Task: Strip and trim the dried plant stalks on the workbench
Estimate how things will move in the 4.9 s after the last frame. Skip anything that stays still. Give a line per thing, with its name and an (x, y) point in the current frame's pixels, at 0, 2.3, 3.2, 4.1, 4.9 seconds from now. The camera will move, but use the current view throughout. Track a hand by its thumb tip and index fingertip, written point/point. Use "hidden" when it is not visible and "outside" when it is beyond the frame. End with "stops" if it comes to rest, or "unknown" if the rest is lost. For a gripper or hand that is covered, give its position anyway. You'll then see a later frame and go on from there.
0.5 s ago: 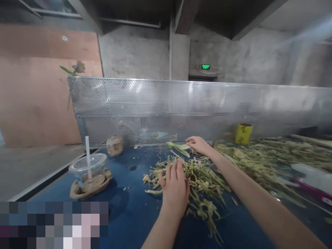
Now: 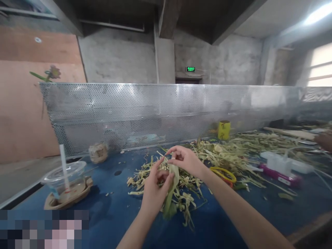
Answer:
long pale green dried leafy stalk: (172, 183) (121, 172) (168, 187) (166, 188) (168, 190)
left hand: (170, 172)/(162, 157) (123, 164)/(112, 162) (161, 171)/(157, 161) (161, 176)/(156, 159) (162, 176)/(156, 160)
right hand: (168, 161)/(168, 154) (245, 129)/(251, 134) (163, 171)/(169, 170) (168, 172)/(167, 174) (164, 173)/(168, 173)

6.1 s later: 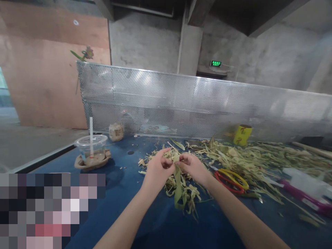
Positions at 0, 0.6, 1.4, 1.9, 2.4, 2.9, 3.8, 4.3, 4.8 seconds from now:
long pale green dried leafy stalk: (178, 180) (180, 182) (175, 171) (173, 170) (172, 169) (170, 168) (171, 167) (174, 168) (162, 153)
left hand: (174, 164)/(171, 150) (175, 169)/(171, 151) (163, 164)/(162, 149) (149, 158)/(147, 147) (159, 152)/(152, 142) (166, 159)/(162, 147) (172, 158)/(163, 146) (175, 158)/(165, 146) (163, 154)/(155, 146)
right hand: (175, 163)/(180, 165) (176, 166)/(179, 168) (186, 164)/(190, 165) unknown

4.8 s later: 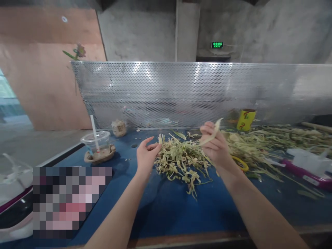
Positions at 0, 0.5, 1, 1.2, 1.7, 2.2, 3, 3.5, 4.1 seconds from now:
long pale green dried leafy stalk: (160, 143) (161, 148) (171, 152) (175, 153) (174, 155) (174, 153) stops
left hand: (161, 144)/(154, 137) (160, 145)/(156, 138) (172, 148)/(167, 142) (173, 149)/(169, 142) (173, 150)/(167, 141) (171, 147)/(166, 140) (170, 146)/(158, 134) (169, 149)/(158, 135) (171, 150)/(163, 139)
right hand: (211, 124)/(212, 127) (216, 128)/(210, 127) (171, 146)/(175, 146) (172, 146)/(176, 144) (172, 148)/(173, 147) stops

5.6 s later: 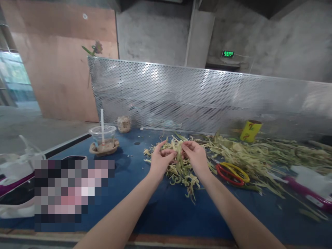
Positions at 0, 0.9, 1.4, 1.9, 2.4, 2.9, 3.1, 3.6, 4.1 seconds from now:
long pale green dried leafy stalk: (178, 152) (178, 154) (176, 152) (175, 151) (172, 151) (171, 153) (172, 152) (174, 150) (176, 152)
left hand: (178, 151)/(167, 141) (178, 150)/(170, 143) (178, 150)/(174, 145) (176, 148)/(171, 145) (174, 149)/(163, 143) (177, 148)/(168, 144) (179, 151)/(171, 144) (179, 149)/(171, 141) (179, 150)/(172, 141)
right hand: (182, 144)/(183, 145) (180, 147)/(183, 146) (180, 145)/(182, 145) (181, 145)/(181, 145) (177, 148)/(182, 149) (180, 151)/(183, 150) (181, 151)/(184, 150) (182, 149)/(183, 148) (179, 152)/(181, 145)

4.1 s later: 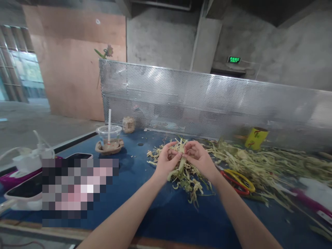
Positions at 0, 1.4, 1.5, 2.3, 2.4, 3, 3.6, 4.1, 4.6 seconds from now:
long pale green dried leafy stalk: (181, 155) (180, 152) (179, 151) (180, 152) (180, 149) (187, 149) hidden hidden hidden
right hand: (184, 155)/(185, 149) (185, 151)/(189, 149) (184, 152)/(188, 149) (180, 156)/(178, 153) (180, 153)/(177, 149) (186, 139)/(183, 138) (190, 145)/(193, 158) (189, 148)/(194, 162) (185, 150)/(185, 148)

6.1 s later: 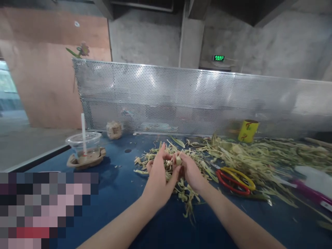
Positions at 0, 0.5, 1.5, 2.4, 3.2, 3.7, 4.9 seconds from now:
short pale dried stalk piece: (178, 161) (174, 162) (170, 158) (170, 157) (172, 153) (172, 159) (162, 157)
left hand: (175, 167)/(166, 145) (170, 162)/(161, 141) (166, 155)/(152, 142) (169, 158)/(149, 139) (163, 154)/(147, 141) (171, 158)/(156, 142) (151, 147)/(142, 138)
right hand: (178, 154)/(176, 160) (181, 152)/(172, 154) (168, 160)/(169, 164) (168, 161)/(170, 165) (178, 153)/(180, 152) (170, 162)/(171, 159) (172, 161)/(171, 169)

